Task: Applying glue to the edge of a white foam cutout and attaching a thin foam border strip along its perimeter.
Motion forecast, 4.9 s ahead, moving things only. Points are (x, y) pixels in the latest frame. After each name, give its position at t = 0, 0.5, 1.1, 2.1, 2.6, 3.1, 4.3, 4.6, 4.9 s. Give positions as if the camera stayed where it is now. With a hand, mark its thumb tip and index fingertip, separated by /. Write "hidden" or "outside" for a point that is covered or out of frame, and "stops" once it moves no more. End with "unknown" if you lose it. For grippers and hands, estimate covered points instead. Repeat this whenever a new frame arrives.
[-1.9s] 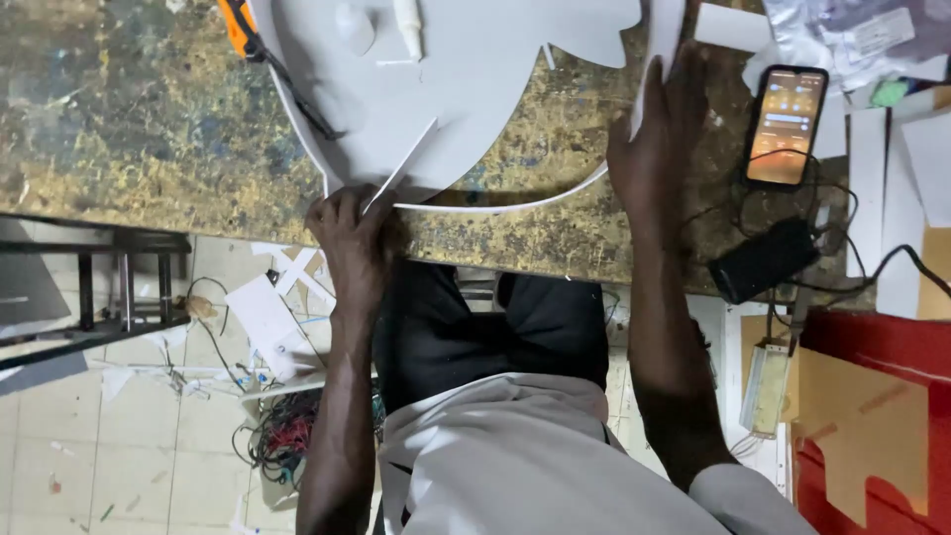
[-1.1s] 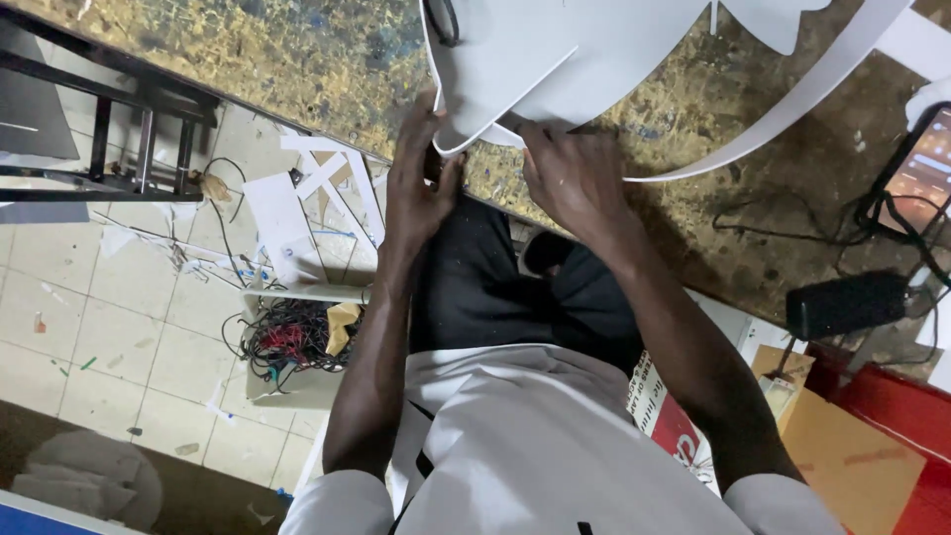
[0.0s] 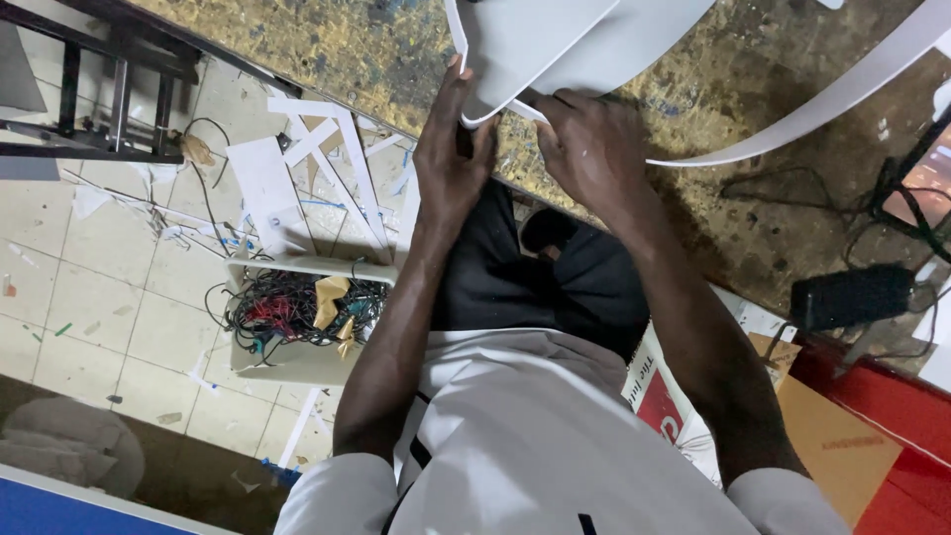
long white foam strip: (773, 138) (757, 140) (754, 136) (758, 129) (760, 124) (762, 110) (771, 95) (768, 97) (759, 102)
left hand: (491, 118)/(463, 75) (491, 112)/(457, 78) (495, 110)/(459, 79) (494, 112)/(456, 80) (494, 110)/(459, 81) (489, 117)/(458, 80) (492, 113)/(459, 79) (486, 113)/(481, 78) (497, 116)/(512, 87)
right hand: (541, 124)/(522, 87) (524, 119)/(523, 95) (523, 115)/(521, 89) (523, 123)/(527, 94) (523, 111)/(522, 91) stops

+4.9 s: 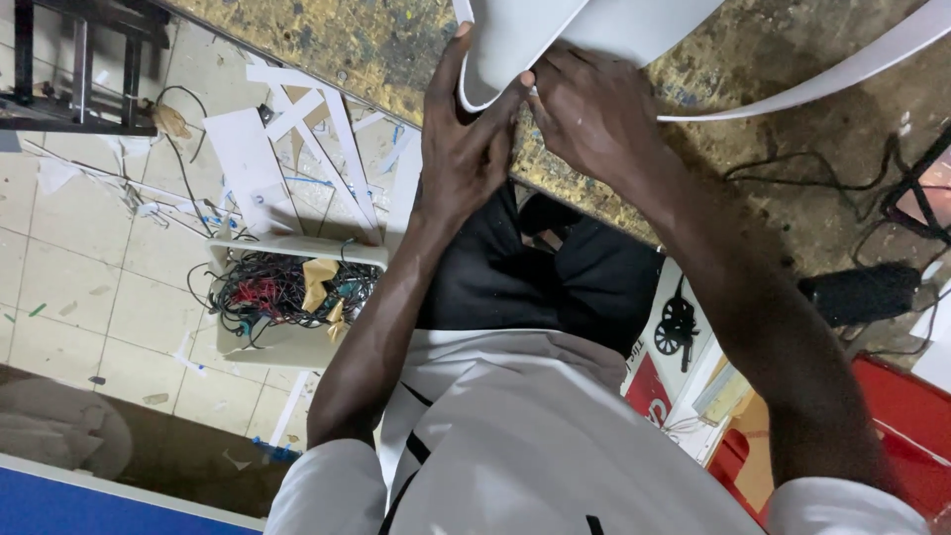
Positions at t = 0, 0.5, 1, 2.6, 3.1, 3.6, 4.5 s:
white foam cutout: (582, 24) (589, 21) (591, 24) outside outside outside outside
long white foam strip: (795, 97) (798, 95) (791, 102) (842, 73) (823, 76) (815, 91) (813, 99)
translucent glue squeeze bottle: hidden hidden hidden hidden (665, 34) (623, 66) (642, 61)
left hand: (505, 104)/(524, 73) (490, 100)/(515, 80) (506, 94)/(528, 74) (513, 89)/(519, 86) (516, 91)/(523, 72) (511, 92)/(525, 68) (511, 82)/(524, 66)
right hand: (529, 90)/(534, 74) (535, 93)/(528, 63) (532, 92)/(536, 71) outside (631, 58)/(640, 12) (591, 103)/(591, 45) (623, 89)/(652, 26)

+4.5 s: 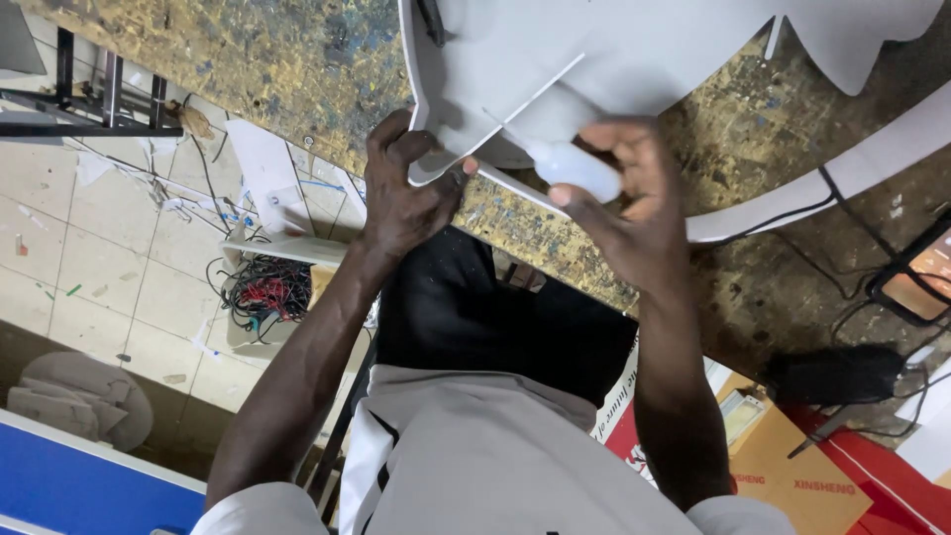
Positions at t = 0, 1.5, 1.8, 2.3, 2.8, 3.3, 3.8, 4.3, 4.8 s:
white foam cutout: (572, 59) (600, 21) (601, 14) (606, 9) outside outside outside outside outside
long white foam strip: (758, 213) (763, 193) (766, 188) (796, 182) (844, 175) (826, 195) (819, 186) (803, 178) (807, 186)
translucent glue squeeze bottle: (574, 169) (549, 166) (556, 163) (660, 141) (684, 21) stops
white spray bottle with long nozzle: hidden outside outside outside outside outside (654, 155) (571, 122) (574, 137)
left hand: (465, 158)/(466, 156) (469, 167)/(457, 177) (466, 167)/(458, 176) (465, 165)/(455, 177) (466, 164)/(458, 169) (457, 167)/(450, 173) (466, 166)/(460, 170) stops
right hand: (558, 191)/(588, 132) (539, 157)/(542, 130) (547, 156)/(550, 131) (649, 154)/(683, 101) (700, 65)/outside outside (662, 134)/(604, 145) (553, 111)/(561, 167) (554, 122)/(554, 170)

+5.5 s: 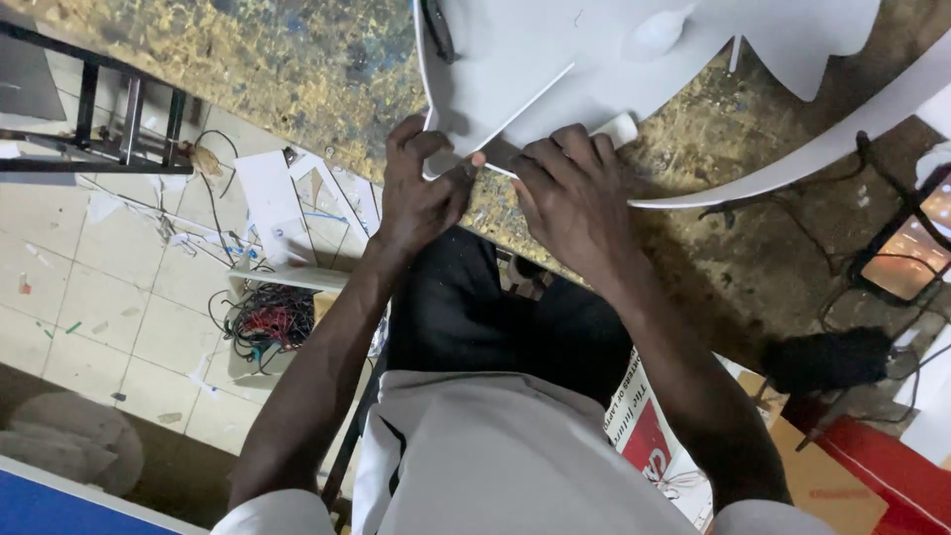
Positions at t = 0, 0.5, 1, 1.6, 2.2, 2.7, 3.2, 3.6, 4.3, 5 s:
white foam cutout: (580, 52) (560, 76) (557, 77) (548, 84) (554, 75) (549, 84) (558, 71) (556, 86) (558, 93) (560, 94)
long white foam strip: (765, 181) (745, 190) (741, 195) (730, 194) (736, 195) (735, 195) (753, 192) (777, 178) (734, 191) (735, 184)
white spray bottle with long nozzle: (614, 132) (614, 132) (614, 132) (614, 132) (614, 132) (614, 132) (546, 160) (633, 184) (671, 175) (671, 175)
right hand: (514, 181)/(516, 159) (513, 177)/(488, 150) (511, 179)/(511, 174) (511, 178)/(512, 175) (509, 181)/(500, 165) (509, 184)/(491, 153) (586, 155)/(544, 129) (619, 162)/(613, 128) (529, 184)/(510, 170) (529, 183)/(509, 169)

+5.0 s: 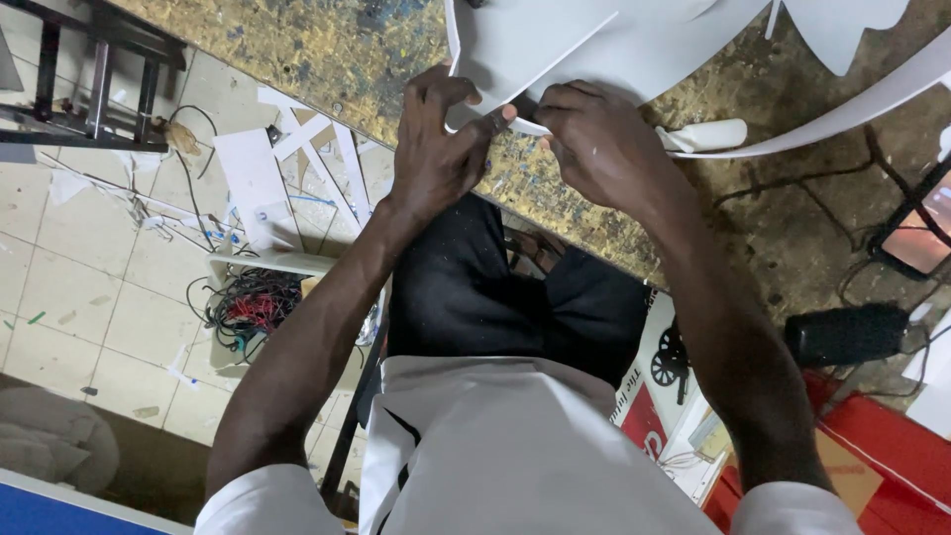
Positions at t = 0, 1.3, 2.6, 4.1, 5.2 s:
long white foam strip: (788, 141) (789, 139) (787, 141) (785, 147) (813, 167)
white spray bottle with long nozzle: (710, 135) (710, 135) (710, 135) (710, 135) (664, 95)
left hand: (486, 120)/(506, 109) (485, 120)/(506, 107) (478, 122)/(505, 106) (485, 124)/(508, 102) (515, 110)/(526, 108)
right hand: (556, 146)/(534, 132) (554, 140)/(515, 116) (550, 141)/(516, 110) (569, 150)/(559, 126) (647, 114)/(636, 86)

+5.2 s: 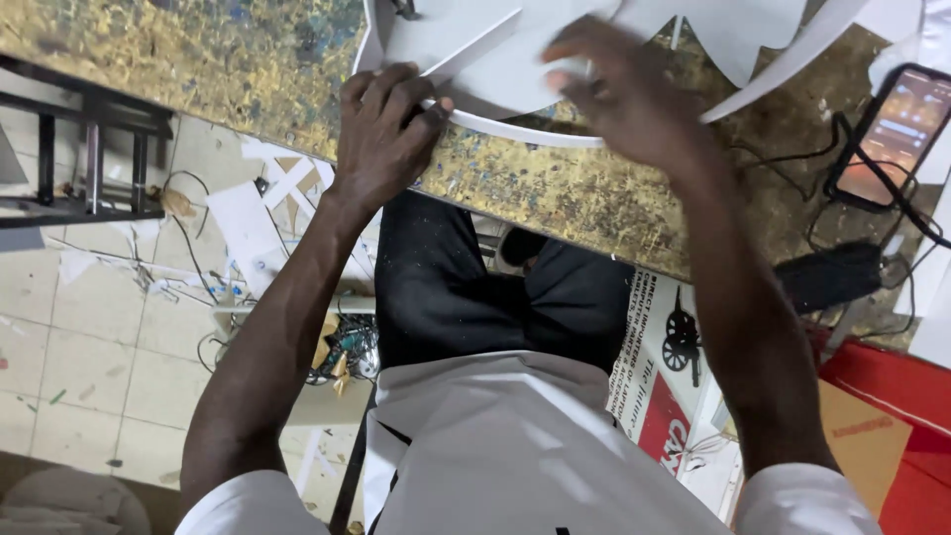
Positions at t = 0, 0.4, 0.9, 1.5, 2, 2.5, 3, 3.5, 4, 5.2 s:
white foam cutout: (513, 45) (539, 10) outside outside outside outside (526, 2) outside outside outside
long white foam strip: (721, 110) (783, 82) (745, 106) (714, 122) (681, 210) (629, 213) (600, 193) (599, 187) (602, 183) (628, 170)
translucent glue squeeze bottle: hidden (622, 1) (622, 1) (622, 1) (622, 1) (533, 30) (375, 67) (376, 66) (376, 46) outside
white spray bottle with long nozzle: (576, 71) (624, 92) (755, 10) (650, 8) (642, 56) (639, 49) (636, 42) stops
left hand: (444, 109)/(447, 103) (441, 112)/(448, 104) (445, 111)/(443, 110) (435, 100)/(429, 84) (381, 98)/(387, 86) (441, 135)/(397, 125) (442, 112)/(401, 114) (436, 109)/(395, 108) (435, 113)/(380, 106) (444, 129)/(406, 115)
right hand: (552, 87)/(541, 64) (640, 111)/(626, 75) (747, 37)/outside (652, 33)/outside (637, 84)/(651, 38) (556, 74)/(561, 38) (465, 119)/(496, 104) (476, 123)/(464, 87) (472, 118)/(463, 81) (475, 60)/(458, 23)

